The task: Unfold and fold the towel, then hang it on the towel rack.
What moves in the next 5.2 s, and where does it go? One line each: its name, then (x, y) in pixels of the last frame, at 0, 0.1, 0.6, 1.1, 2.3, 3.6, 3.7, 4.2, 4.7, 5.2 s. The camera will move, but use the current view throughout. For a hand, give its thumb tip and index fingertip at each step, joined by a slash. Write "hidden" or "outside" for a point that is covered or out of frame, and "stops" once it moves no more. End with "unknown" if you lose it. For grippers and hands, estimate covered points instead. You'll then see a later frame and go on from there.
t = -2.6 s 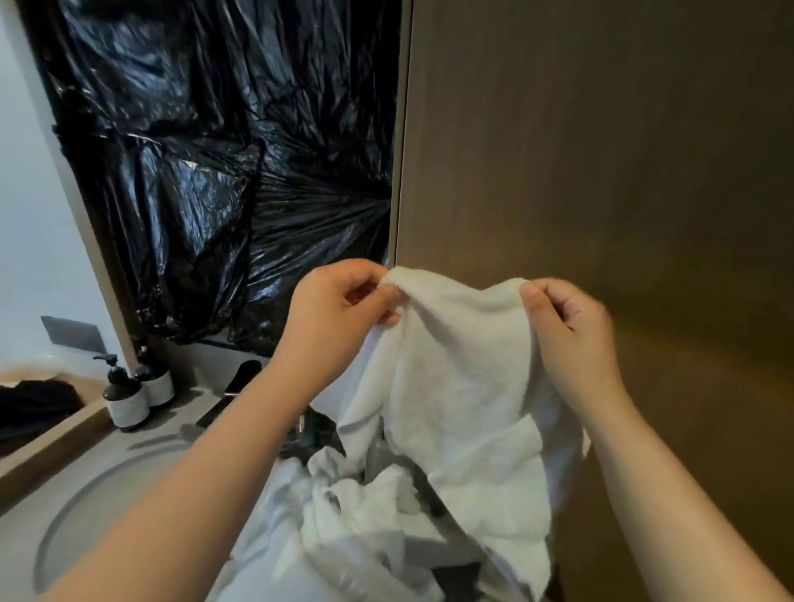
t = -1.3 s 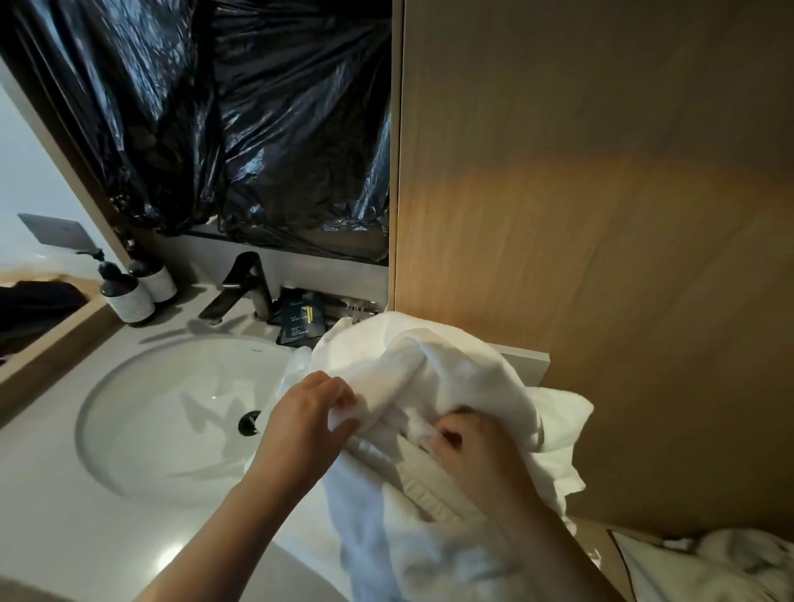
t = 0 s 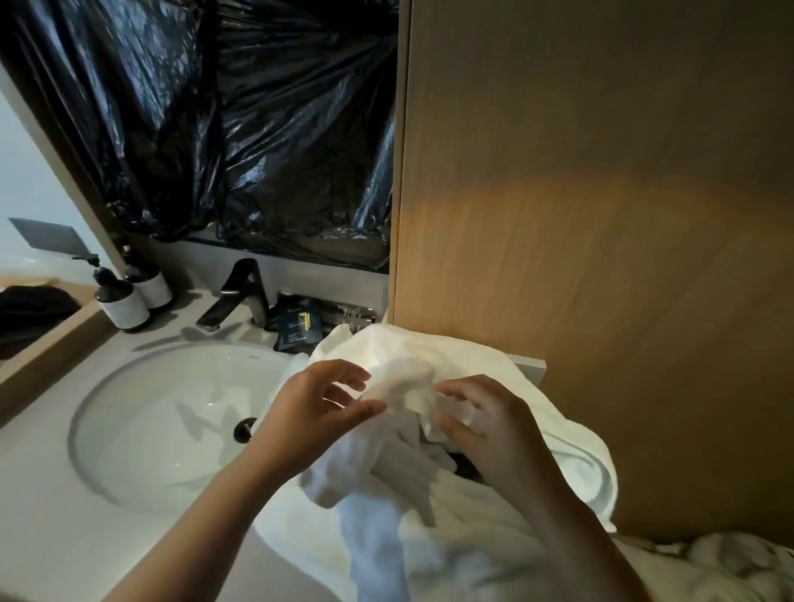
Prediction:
white hand towel: (428, 391) (413, 396) (387, 405) (410, 396) (487, 290) (470, 203) (470, 204) (474, 216) (466, 198) (497, 197)
left hand: (386, 406)/(372, 383) (370, 429)/(355, 401) (320, 433)/(321, 431) (315, 306)/(323, 321) (462, 139)/(449, 167) (470, 34)/outside (473, 34)/outside (467, 5)/(457, 20) outside outside
right hand: (433, 415)/(432, 387) (422, 418)/(423, 387) (405, 416)/(410, 380) (474, 322)/(460, 337) (526, 157)/(528, 176) outside/(506, 4) outside/(500, 10) outside/(528, 37) outside/(598, 13) outside/(555, 16)

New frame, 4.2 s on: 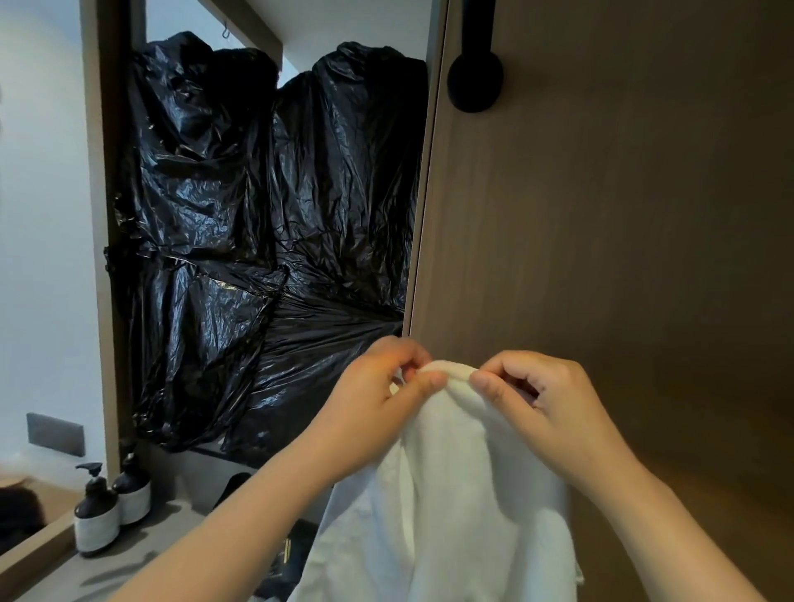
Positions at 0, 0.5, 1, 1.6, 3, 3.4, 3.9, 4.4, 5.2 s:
white hand towel: (449, 509) (444, 488) (464, 496) (445, 498) (451, 506) (459, 545) outside outside outside
left hand: (440, 371)/(434, 377) (403, 343)/(396, 337) (457, 354)/(457, 371) (393, 335)/(396, 354) (428, 352)/(425, 365) (470, 389)/(454, 360) (410, 467)/(400, 466) (406, 458)/(410, 458) (475, 444)/(482, 435)
right hand: (473, 372)/(475, 395) (511, 361)/(512, 385) (487, 369)/(489, 385) (533, 415)/(530, 420) (568, 420)/(559, 418) (547, 411)/(526, 410) (497, 456)/(483, 451) (483, 504)/(478, 495) (502, 459)/(504, 460)

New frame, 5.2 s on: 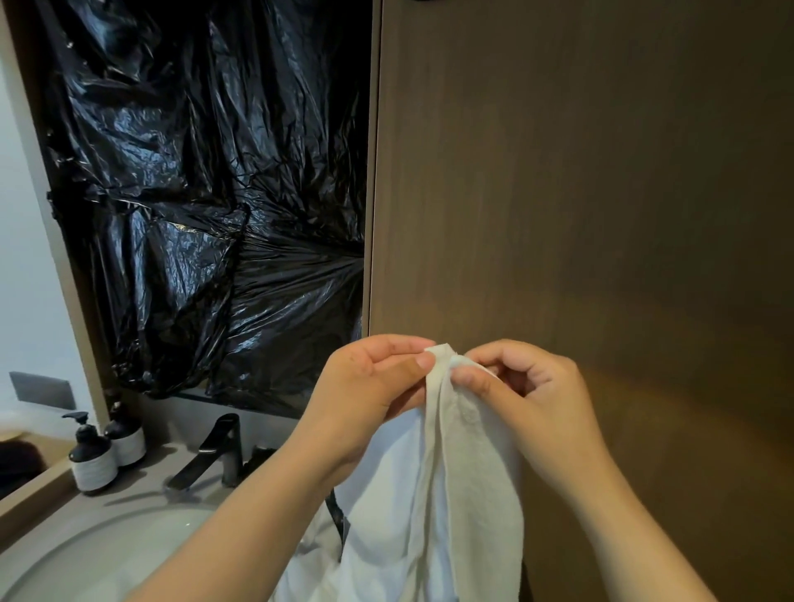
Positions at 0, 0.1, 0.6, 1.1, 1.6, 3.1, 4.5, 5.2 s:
white hand towel: (434, 503) (431, 503) (429, 514) (422, 517) (402, 497) (372, 502) (378, 503) (470, 344)
left hand: (428, 360)/(436, 351) (435, 362)/(440, 358) (431, 375)/(442, 367) (421, 379)/(428, 362) (403, 345)/(413, 321) (350, 289)/(360, 278) (316, 285)/(323, 276) (305, 172)/(308, 163)
right hand: (449, 369)/(452, 369) (444, 372)/(458, 371) (460, 368)/(452, 371) (443, 374)/(441, 377) (424, 359)/(416, 375) (447, 412)/(445, 428) (530, 501)/(547, 533) (694, 189)/(690, 194)

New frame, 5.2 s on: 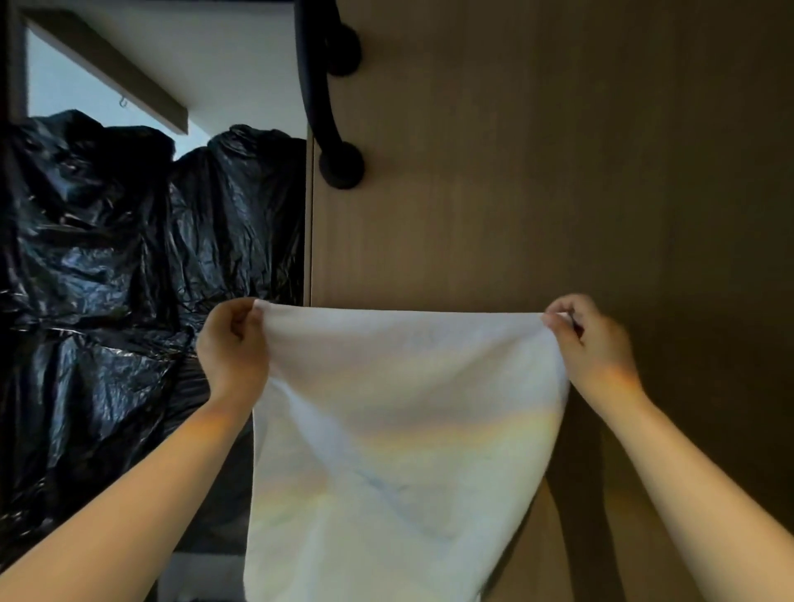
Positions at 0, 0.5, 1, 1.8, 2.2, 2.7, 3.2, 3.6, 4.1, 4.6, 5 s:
white hand towel: (397, 453) (385, 514) outside outside outside outside outside outside outside outside outside
left hand: (249, 309)/(252, 301) (254, 350)/(261, 344) (339, 474)/(340, 468) outside outside outside outside outside outside outside outside
right hand: (546, 315)/(544, 319) (530, 368)/(527, 376) (440, 498)/(440, 495) outside (400, 601)/outside (409, 585)/(396, 589) (439, 558)/(425, 563) (458, 523)/(446, 530) (480, 494)/(469, 501) (487, 484)/(477, 492) (497, 455)/(489, 465)

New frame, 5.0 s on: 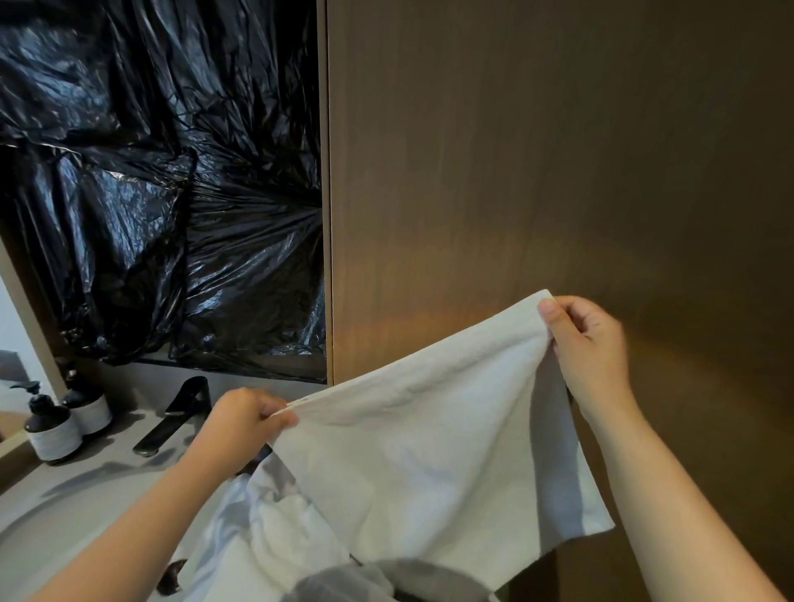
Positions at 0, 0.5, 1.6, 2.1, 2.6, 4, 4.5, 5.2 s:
white hand towel: (447, 453) (447, 439) (407, 337) (395, 359) (386, 412) (393, 509) (442, 423) (438, 419)
left hand: (294, 413)/(291, 429) (291, 404)/(268, 428) (239, 180)/(239, 218) (252, 203)/(253, 232) (288, 266)/(294, 275) (380, 444)/(378, 447) (366, 447)/(366, 429) (329, 427)/(322, 432)
right hand: (545, 300)/(534, 309) (531, 279)/(519, 293) (597, 197)/(587, 211) (578, 227)/(565, 245) (551, 333)/(551, 352) (414, 409)/(406, 421) (492, 281)/(484, 299) (510, 275)/(500, 297)

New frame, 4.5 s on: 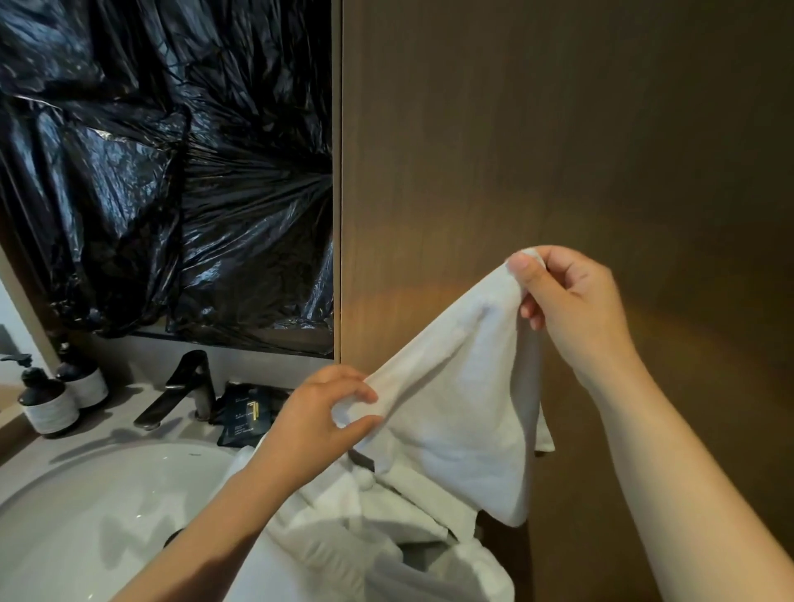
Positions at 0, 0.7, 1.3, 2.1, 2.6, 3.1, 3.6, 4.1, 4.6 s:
white hand towel: (459, 397) (456, 393) (460, 398) (446, 396) (448, 386) (437, 322) (440, 331) (440, 362) (445, 402)
left hand: (378, 421)/(378, 403) (337, 401)/(330, 405) (353, 397)/(355, 411) (347, 438)/(344, 395) (289, 341)/(284, 350) (279, 176)/(272, 193) (269, 167)/(270, 185) (309, 216)/(309, 226) (320, 271)/(324, 274)
right hand: (517, 251)/(507, 270) (535, 246)/(522, 269) (541, 250)/(529, 275) (533, 250)/(520, 275) (569, 243)/(555, 267) (634, 179)/(620, 206) (640, 200)/(619, 231) (626, 260)/(608, 281) (610, 302)/(600, 316)

